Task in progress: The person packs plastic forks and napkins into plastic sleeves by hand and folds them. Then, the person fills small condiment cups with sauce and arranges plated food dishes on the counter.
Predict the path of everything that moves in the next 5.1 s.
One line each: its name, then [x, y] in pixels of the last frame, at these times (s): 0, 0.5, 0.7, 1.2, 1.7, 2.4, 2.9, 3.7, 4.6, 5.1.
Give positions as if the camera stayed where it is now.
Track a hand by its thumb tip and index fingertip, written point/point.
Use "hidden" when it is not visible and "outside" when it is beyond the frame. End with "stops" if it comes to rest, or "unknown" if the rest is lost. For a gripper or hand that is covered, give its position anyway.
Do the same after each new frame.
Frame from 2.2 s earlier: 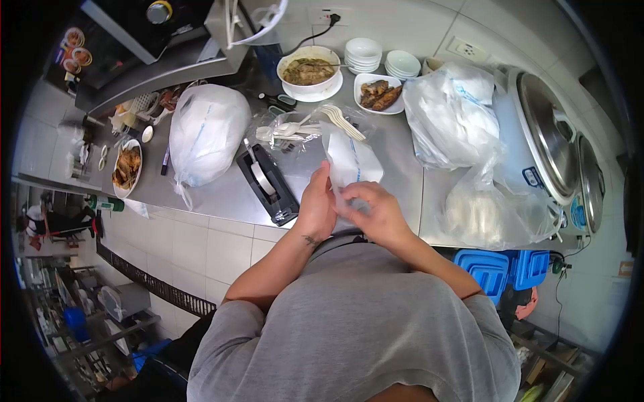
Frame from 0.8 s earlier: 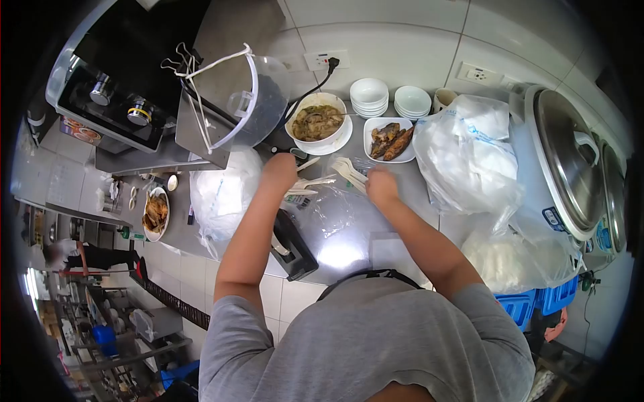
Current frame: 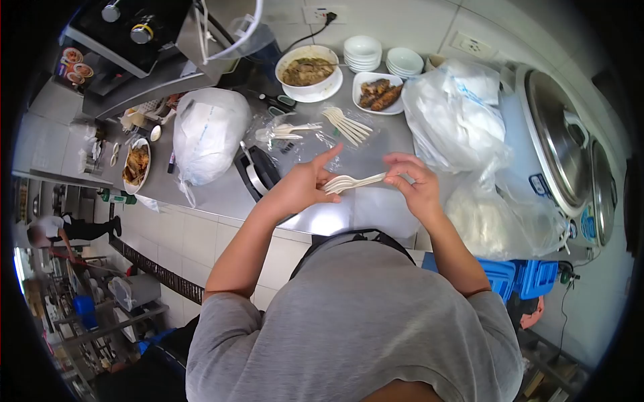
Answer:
clear plastic sleeve with white napkin: [382, 211] [382, 211] [382, 211] [382, 206] [361, 203] [376, 205] [379, 205] [367, 203] [368, 197] [371, 193]
white plastic spoon: [352, 184] [402, 234] [416, 244] [430, 222] [360, 207] [369, 196] [369, 196] hidden [360, 205] hidden
white plastic fork: [354, 181] [405, 232] [419, 242] [432, 221] [362, 207] [371, 194] [371, 194] hidden [360, 202] hidden
left hand: [338, 203]/[338, 146] [385, 247]/[399, 232] [401, 256]/[415, 242] [421, 219]/[413, 220] [397, 210]/[395, 207] [366, 220]/[362, 191] [366, 218]/[361, 190] [360, 211]/[358, 186] [329, 217]/[329, 211] [330, 197]/[329, 195]
right hand: [387, 179]/[390, 176] [427, 232]/[426, 227] [442, 241]/[441, 237] [449, 224]/[448, 221] [393, 205]/[391, 203] [437, 210]/[441, 201] [437, 223]/[440, 224] [359, 205]/[375, 176] [395, 233]/[395, 215] [413, 201]/[411, 201]

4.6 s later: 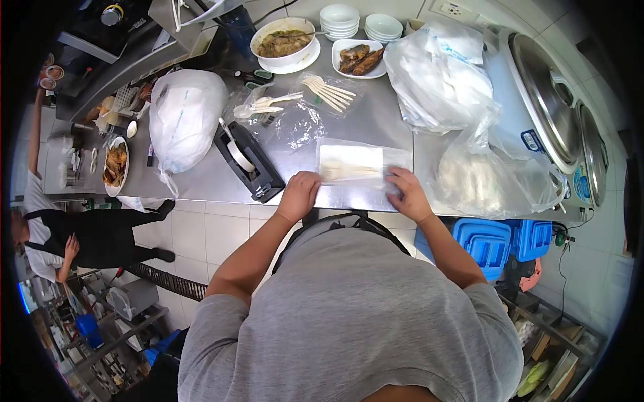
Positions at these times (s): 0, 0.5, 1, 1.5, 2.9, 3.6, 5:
clear plastic sleeve with white napkin: [357, 164] [360, 160] [360, 161] [357, 164] [353, 163] [347, 163] [330, 169]
left hand: [319, 187]/[319, 180] [318, 165]/[317, 164] [321, 154]/[320, 156] [338, 161]/[335, 148] [340, 179]/[347, 161] [343, 176]/[330, 150] [209, 299]/[212, 298]
right hand: [390, 197]/[389, 178] [405, 163]/[402, 164] [406, 165]/[411, 153] [360, 188]/[368, 157] [286, 203]/[286, 204] [342, 151]/[349, 155] [121, 262]/[121, 258]

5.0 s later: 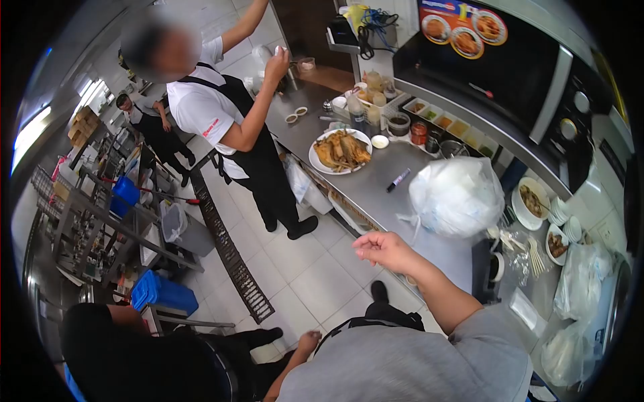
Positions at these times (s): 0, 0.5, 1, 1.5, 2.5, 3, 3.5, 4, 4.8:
white paper order ticket: hidden hidden [344, 11] [344, 11] [344, 11] [344, 11] [344, 11] [343, 11] [270, 79]
left hand: [321, 333]/[318, 332] [291, 267]/[286, 269] [334, 133]/[338, 134] [335, 37]/[334, 30] [343, 51]/[344, 48] [276, 145]/[279, 141] [264, 218]/[263, 217] [248, 220]/[247, 222] [249, 91]/[257, 93]
right hand: [359, 253]/[355, 247] [340, 139]/[337, 140] [351, 130]/[350, 131] [367, 127]/[367, 128] [359, 123]/[358, 124] [299, 73]/[298, 71] [291, 70]/[294, 67] [320, 18]/[327, 13] [266, 71]/[264, 66]

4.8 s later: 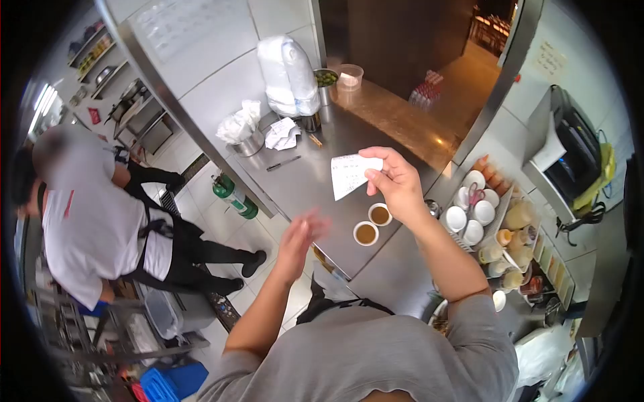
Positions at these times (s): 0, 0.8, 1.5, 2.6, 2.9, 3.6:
white paper order ticket: [352, 174] [344, 17] hidden hidden hidden hidden
left hand: [306, 222]/[320, 213] [343, 20]/[345, 18] [359, 180]/[375, 179] [351, 198]/[363, 197] [345, 193]/[357, 192] [345, 225]/[353, 224]
right hand: [367, 174]/[360, 154] [436, 238]/[442, 237] unknown

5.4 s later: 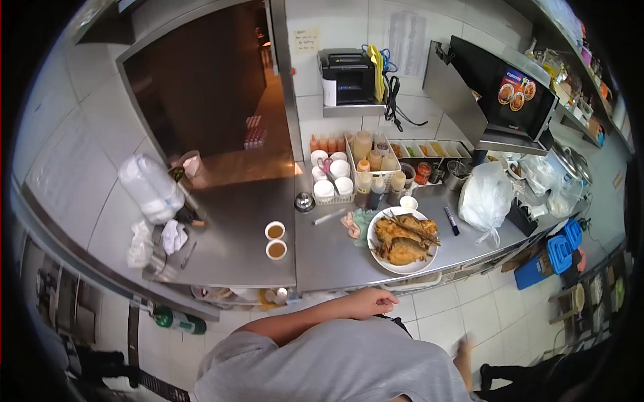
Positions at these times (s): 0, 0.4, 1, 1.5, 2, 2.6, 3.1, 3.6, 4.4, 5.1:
clear plastic sleeve with white napkin: [538, 210] [538, 210] [538, 210] [538, 210] [545, 204] [581, 227] [590, 257] [596, 273] stops
left hand: [393, 310]/[397, 303] [364, 264]/[369, 262] [459, 282]/[460, 282] [520, 279]/[520, 280] [547, 211]/[545, 209] [582, 225]/[582, 227] [591, 253]/[591, 256] [589, 269]/[587, 274] stops
right hand: [479, 320]/[477, 327] [402, 360]/[401, 365] [429, 392]/[426, 396] [472, 355]/[472, 357] [514, 333]/[512, 336] [580, 267]/[583, 268] unknown

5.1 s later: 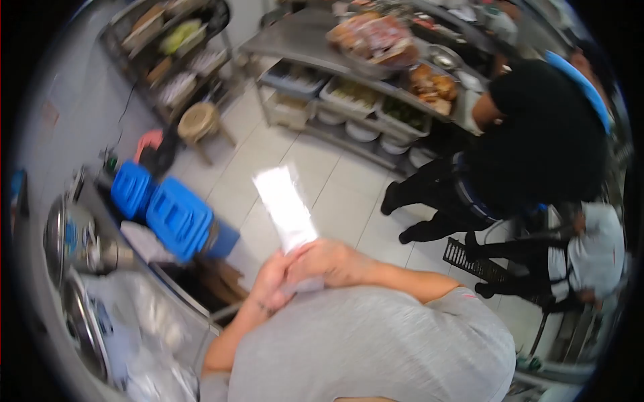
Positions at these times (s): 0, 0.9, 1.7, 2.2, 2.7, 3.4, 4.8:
clear plastic sleeve with white napkin: [288, 213] [284, 211] outside outside outside outside outside
strip of clear tape: hidden hidden hidden hidden [303, 394] outside hidden
left hand: [297, 247]/[308, 241] [289, 225]/[290, 219] [284, 383]/[273, 380] outside outside outside outside
right hand: [306, 277]/[295, 281] [303, 204]/[304, 201] [250, 370]/[250, 367] outside [307, 393]/[307, 388] outside outside

